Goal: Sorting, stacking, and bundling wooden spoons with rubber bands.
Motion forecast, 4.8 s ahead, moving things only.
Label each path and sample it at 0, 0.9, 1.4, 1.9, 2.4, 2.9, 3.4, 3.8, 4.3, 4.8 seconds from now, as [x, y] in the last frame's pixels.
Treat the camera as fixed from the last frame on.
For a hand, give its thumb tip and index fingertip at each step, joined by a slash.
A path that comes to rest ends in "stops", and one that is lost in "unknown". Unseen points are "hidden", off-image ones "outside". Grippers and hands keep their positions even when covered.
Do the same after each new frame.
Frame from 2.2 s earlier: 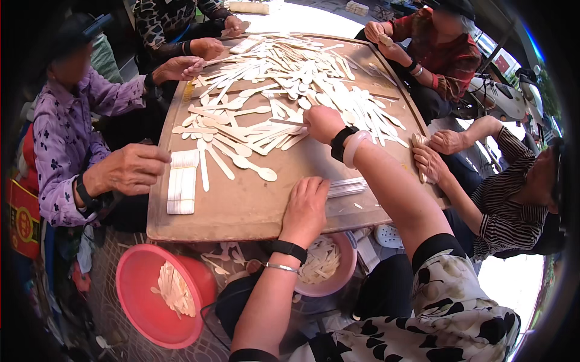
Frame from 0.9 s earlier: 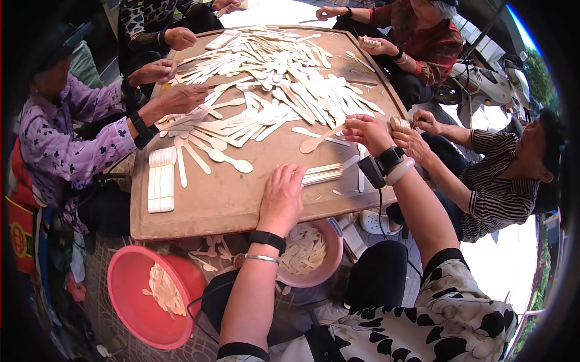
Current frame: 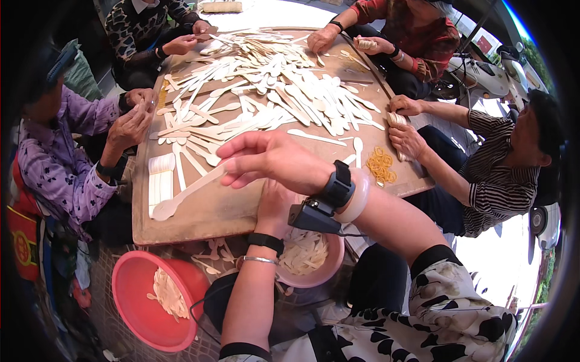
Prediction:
wooden spoon: [190, 191] [181, 170] hidden hidden hidden hidden hidden hidden hidden hidden
wooden spoon: hidden hidden hidden hidden hidden hidden [327, 119] [316, 163] hidden hidden
right hand: [228, 166]/[221, 160] [208, 175]/[213, 164] [306, 118]/[307, 116] [324, 159]/[322, 158] [322, 119]/[324, 117] [333, 160]/[331, 158] [335, 123]/[336, 123] [324, 147]/[322, 147] [327, 122]/[326, 119] [333, 158]/[330, 157]

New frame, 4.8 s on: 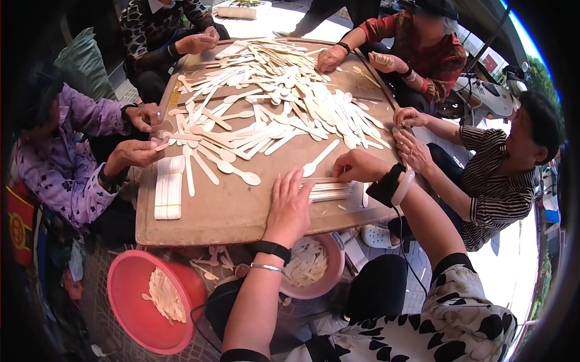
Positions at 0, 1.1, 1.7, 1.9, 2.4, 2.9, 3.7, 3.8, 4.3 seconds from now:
wooden spoon: hidden [317, 130] [308, 139] [319, 172] hidden hidden hidden hidden hidden
wooden spoon: hidden hidden hidden hidden [314, 105] [322, 114] [325, 181] [323, 185] hidden
right hand: [342, 175]/[339, 174] [318, 134]/[320, 133] [330, 149]/[328, 150] [336, 166]/[336, 171] [313, 117]/[319, 115] [336, 126]/[333, 126] [340, 180]/[337, 177] [340, 178]/[337, 177] [329, 127]/[329, 126]

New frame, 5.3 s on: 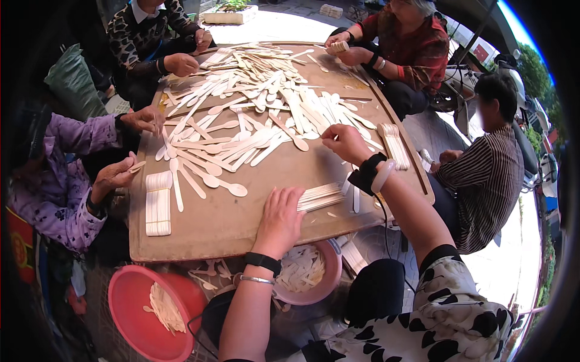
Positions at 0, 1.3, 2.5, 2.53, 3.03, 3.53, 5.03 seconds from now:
wooden spoon: hidden [332, 152] [334, 120] [332, 127] [335, 155] [314, 167] hidden
right hand: [325, 144]/[325, 141] [355, 145]/[353, 141] [336, 132]/[337, 130] [337, 131]/[337, 131] [354, 136]/[354, 132] [341, 166]/[339, 163] [342, 135]/[340, 134]

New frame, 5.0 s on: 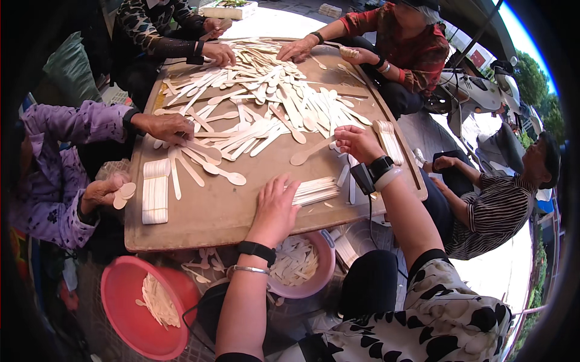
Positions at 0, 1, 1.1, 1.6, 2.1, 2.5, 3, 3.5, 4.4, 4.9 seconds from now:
wooden spoon: hidden hidden hidden hidden [328, 130] [306, 178] hidden hidden hidden hidden
right hand: [338, 130]/[336, 129] [342, 131]/[347, 133] [340, 133]/[343, 135] [331, 140]/[332, 137] [339, 146]/[340, 142] [321, 172]/[320, 169] [311, 127]/[315, 122] [299, 123]/[306, 123] [329, 140]/[327, 137] [316, 158]/[313, 155]

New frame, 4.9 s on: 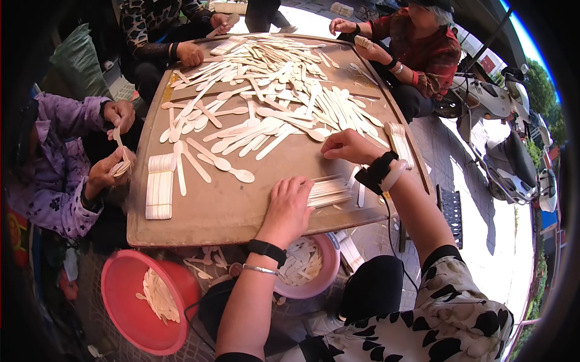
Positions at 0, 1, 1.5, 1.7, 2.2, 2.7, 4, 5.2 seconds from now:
wooden spoon: hidden hidden hidden [290, 115] [300, 141] hidden hidden hidden
wooden spoon: hidden hidden hidden hidden hidden hidden [312, 115] [311, 147]
right hand: [328, 158]/[325, 154] [326, 133]/[325, 134] [324, 150]/[322, 149] [303, 119]/[301, 114] [325, 144]/[321, 145] [316, 137]/[317, 135] [310, 126]/[309, 124] [336, 146]/[334, 146]

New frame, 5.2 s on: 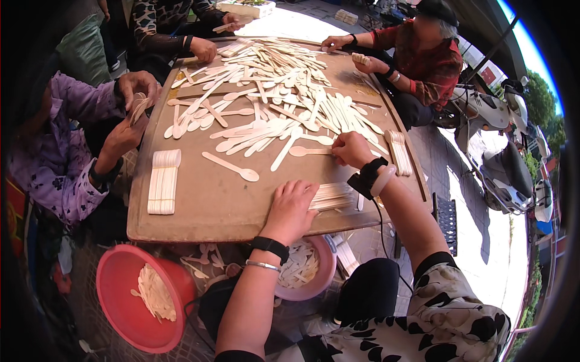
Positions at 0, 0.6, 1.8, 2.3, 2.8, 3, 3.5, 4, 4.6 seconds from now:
wooden spoon: [285, 150] [285, 150] [270, 150] [321, 163] hidden hidden hidden hidden hidden
wooden spoon: hidden hidden hidden [309, 150] [308, 148] [307, 148] [303, 152] [296, 144] [299, 152]
right hand: [335, 151]/[334, 151] [337, 155]/[335, 152] [279, 149]/[273, 147] [340, 160]/[339, 158] [328, 159]/[329, 155] [327, 159]/[327, 156] [323, 159]/[322, 156] [312, 152]/[311, 151] [314, 154]/[319, 157]

